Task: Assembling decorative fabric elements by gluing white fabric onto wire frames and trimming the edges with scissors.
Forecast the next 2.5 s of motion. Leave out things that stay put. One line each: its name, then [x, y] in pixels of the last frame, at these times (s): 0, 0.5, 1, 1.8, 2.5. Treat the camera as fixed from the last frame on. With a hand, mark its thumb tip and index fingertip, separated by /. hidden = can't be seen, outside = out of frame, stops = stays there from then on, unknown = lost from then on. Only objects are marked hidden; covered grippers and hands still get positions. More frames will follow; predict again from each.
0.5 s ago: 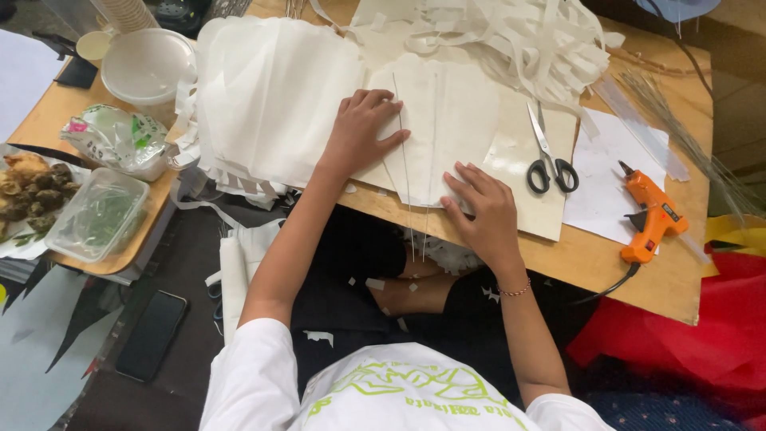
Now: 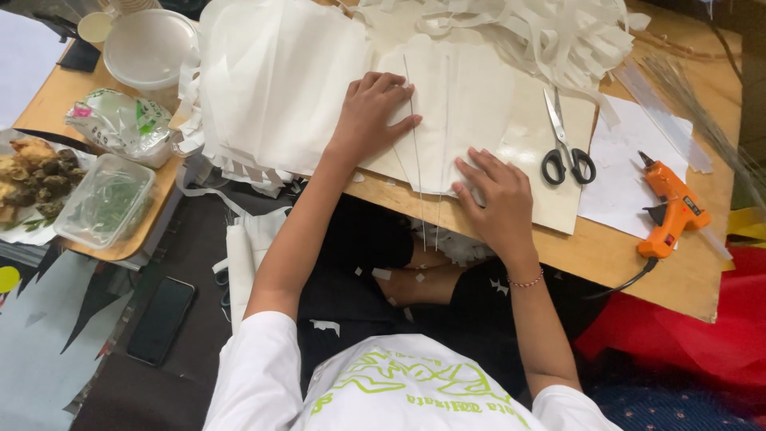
right hand: [455, 185]/[458, 161] [465, 174]/[466, 146] [466, 180]/[465, 156] [466, 180]/[465, 156] [464, 187]/[461, 168]

